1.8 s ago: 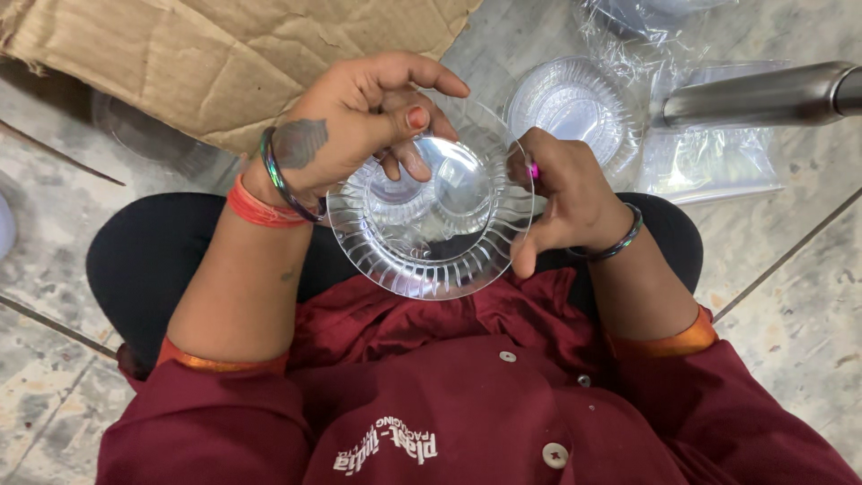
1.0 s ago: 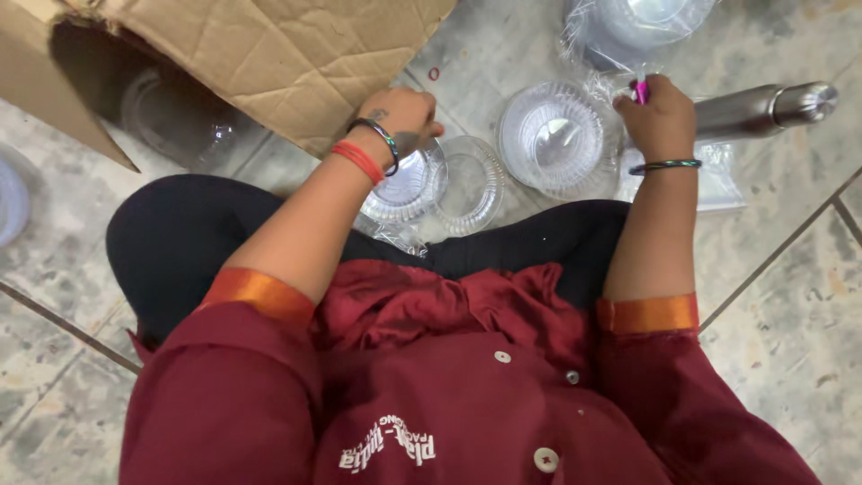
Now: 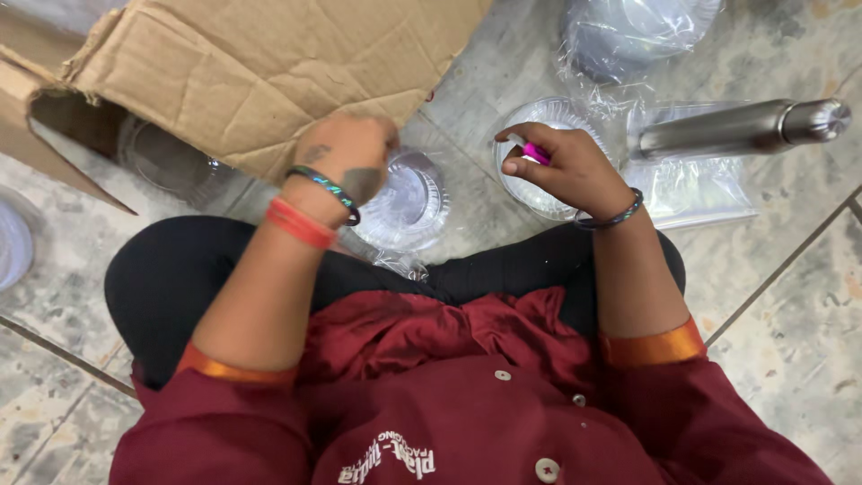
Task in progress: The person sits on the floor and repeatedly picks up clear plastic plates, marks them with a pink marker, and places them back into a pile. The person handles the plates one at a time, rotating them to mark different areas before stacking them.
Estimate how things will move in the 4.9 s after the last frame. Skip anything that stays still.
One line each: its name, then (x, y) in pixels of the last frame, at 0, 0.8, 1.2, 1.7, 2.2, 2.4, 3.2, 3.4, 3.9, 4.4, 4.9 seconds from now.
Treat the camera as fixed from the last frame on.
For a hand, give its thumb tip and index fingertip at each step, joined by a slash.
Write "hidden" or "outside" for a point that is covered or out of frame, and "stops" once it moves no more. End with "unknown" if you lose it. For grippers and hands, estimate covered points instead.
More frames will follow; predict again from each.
pink-handled cutter tool: (533, 152) (574, 172) (571, 172) (570, 163) (569, 169) (565, 153) (527, 184) (533, 184) (533, 185) (540, 184) (535, 167)
clear fluted plastic plate: (428, 182) (484, 111) (465, 195) (466, 188) (457, 134) (452, 133) (436, 206) (445, 209) (441, 207) (445, 187) (446, 173)
left hand: (378, 148)/(385, 148) (420, 109)/(393, 47) (444, 157)/(470, 121) (448, 143)/(457, 100) (411, 94)/(400, 44) (406, 90)/(402, 36) (428, 149)/(454, 111) (436, 150)/(459, 112) (430, 148)/(452, 109) (428, 132)/(441, 88) (416, 119)/(424, 70)
right hand: (504, 168)/(502, 138) (553, 141)/(584, 86) (528, 152)/(529, 130) (532, 145)/(529, 123) (528, 167)/(547, 111) (601, 125)/(554, 105) (514, 286)/(522, 181) (526, 288)/(529, 186) (520, 289)/(537, 152) (520, 246)/(536, 173) (503, 263)/(527, 156)

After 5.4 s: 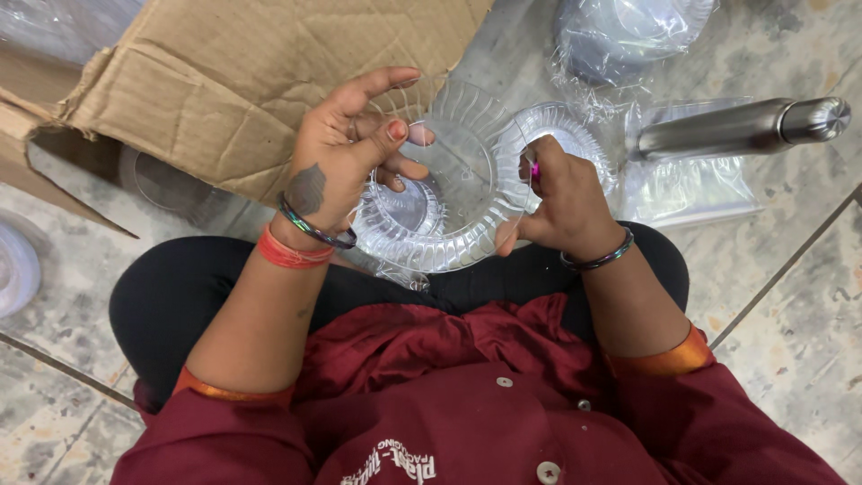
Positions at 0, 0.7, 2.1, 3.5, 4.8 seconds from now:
pink-handled cutter tool: (533, 171) (514, 178) (555, 149) (640, 130) (595, 170)
clear fluted plastic plate: (434, 175) (421, 128) (454, 136) (550, 160) (550, 160)
clear fluted plastic plate: hidden hidden (386, 230) (402, 196) (493, 207)
left hand: (403, 122)/(407, 74) (378, 98)/(359, 49) (412, 111)/(396, 31) (415, 142)/(410, 117) (464, 165)/(487, 117)
right hand: (493, 253)/(530, 166) (481, 195)/(512, 165) (517, 218)/(544, 131) (599, 132)/(638, 120) (558, 158)/(554, 124)

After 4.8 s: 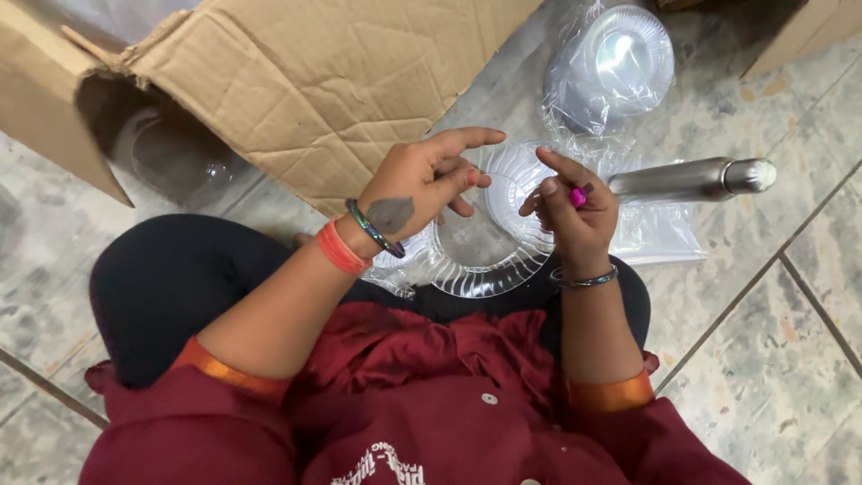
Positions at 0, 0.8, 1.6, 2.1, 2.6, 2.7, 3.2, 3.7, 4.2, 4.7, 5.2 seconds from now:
pink-handled cutter tool: (578, 197) (524, 229) (503, 243) (510, 240) (499, 257) (503, 243) (500, 224) (505, 221) (502, 232) (562, 176) (547, 181)
clear fluted plastic plate: (488, 220) (422, 254) (411, 251) (418, 246) (403, 225) (403, 220) (410, 222) (416, 212) (427, 173) (471, 150) (486, 139)
left hand: (468, 177)/(493, 137) (446, 195)/(459, 180) (438, 199)/(457, 189) (437, 188)/(453, 177) (419, 169)/(433, 155) (412, 155)/(426, 142) (419, 159)/(436, 143) (419, 144)/(429, 132) (397, 112)/(401, 92) (427, 127)/(430, 103) (417, 131)/(442, 120)
right hand: (548, 183)/(545, 154) (525, 315)/(512, 233) (483, 332)/(498, 231) (485, 318)/(507, 229) (473, 284)/(503, 245) (472, 276)/(503, 238) (478, 311)/(491, 219) (474, 287)/(506, 218) (480, 248)/(499, 223) (539, 155)/(537, 140) (516, 167)/(521, 157)

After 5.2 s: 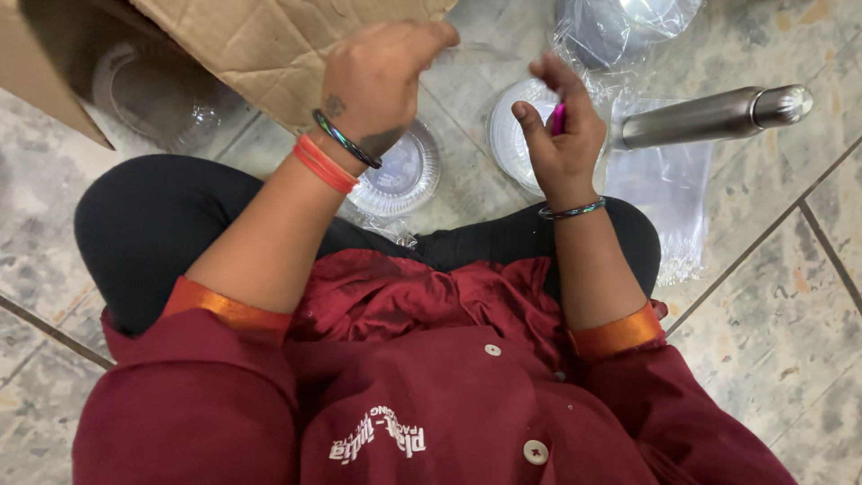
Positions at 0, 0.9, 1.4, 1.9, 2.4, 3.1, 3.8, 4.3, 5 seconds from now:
pink-handled cutter tool: (558, 119) (627, 100) (564, 125) (586, 141) (552, 153) (568, 158) (569, 155) (570, 148) (571, 129)
clear fluted plastic plate: (492, 67) (547, 133) stops
clear fluted plastic plate: (391, 167) (392, 170) (443, 132) (488, 142) (461, 134) (468, 113) (445, 57) (469, 138) (493, 92)
left hand: (415, 58)/(442, 44) (425, 126)/(426, 126) (438, 95)/(441, 90) (466, 104)/(461, 44) (450, 81)/(449, 23) (430, 55)/(417, 12) (390, 19)/outside (444, 84)/(433, 50) (447, 83)/(426, 31)
right hand: (524, 103)/(530, 92) (596, 94)/(622, 77) (529, 116)/(543, 91) (556, 118)/(563, 81) (537, 142)/(525, 111) (525, 149)/(556, 84) (526, 142)/(529, 121) (530, 147)/(536, 98) (543, 113)/(560, 67)

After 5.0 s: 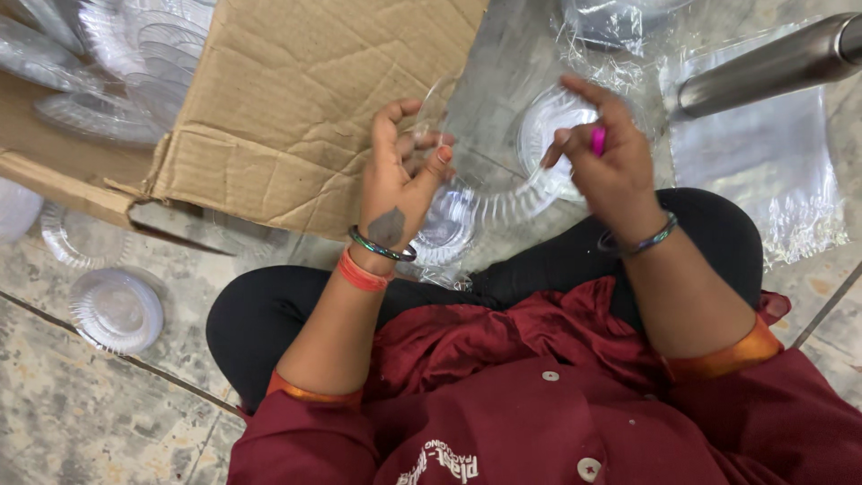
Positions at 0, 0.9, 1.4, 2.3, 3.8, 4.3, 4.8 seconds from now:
pink-handled cutter tool: (597, 140) (620, 103) (596, 153) (584, 177) (573, 151) (552, 174) (557, 174)
clear fluted plastic plate: (498, 135) (582, 140) stops
clear fluted plastic plate: (428, 222) (432, 214) (508, 184) (493, 215) (453, 152) (461, 193) (463, 175)
left hand: (450, 145)/(418, 105) (456, 176)/(452, 164) (440, 149)/(439, 127) (466, 168)/(461, 127) (405, 135)/(374, 76) (425, 160)/(420, 99) (423, 145)/(407, 86)
right hand: (560, 134)/(566, 81) (589, 112)/(611, 76) (559, 160)/(558, 105) (552, 159)/(533, 142) (549, 170)/(539, 125) (535, 274)/(545, 170) (527, 234)/(555, 165)

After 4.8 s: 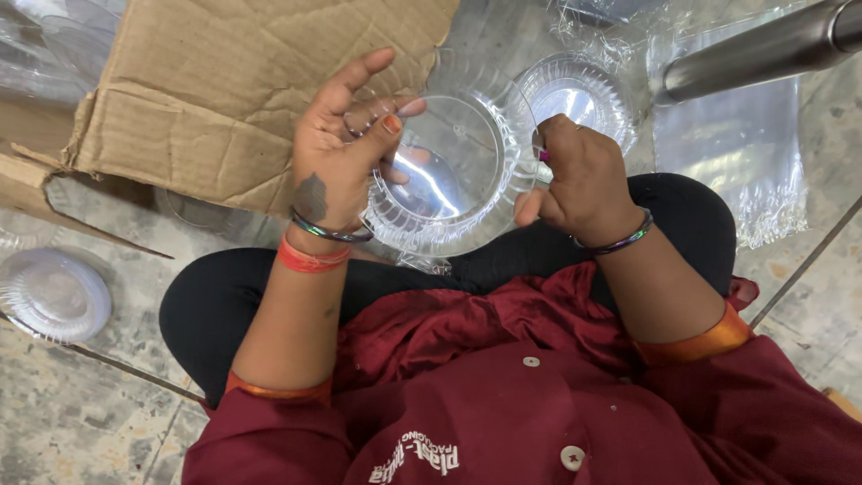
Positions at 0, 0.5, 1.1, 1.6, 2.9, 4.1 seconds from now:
pink-handled cutter tool: (544, 155) (569, 106) (649, 52) (624, 69) (544, 147) (607, 120)
clear fluted plastic plate: (446, 152) (468, 99) (565, 119) stops
clear fluted plastic plate: hidden (412, 201) (412, 201) (410, 196) (450, 183) (483, 158)
left hand: (403, 117)/(385, 50) (403, 96)/(368, 54) (436, 139)/(439, 137) (442, 152)/(445, 147) (421, 117)/(408, 118) (462, 139)/(452, 66)
right hand: (511, 218)/(541, 145) (547, 117)/(537, 108) (615, 59)/(646, 29) (582, 65)/(595, 37) (502, 146)/(498, 121) (571, 95)/(570, 63)

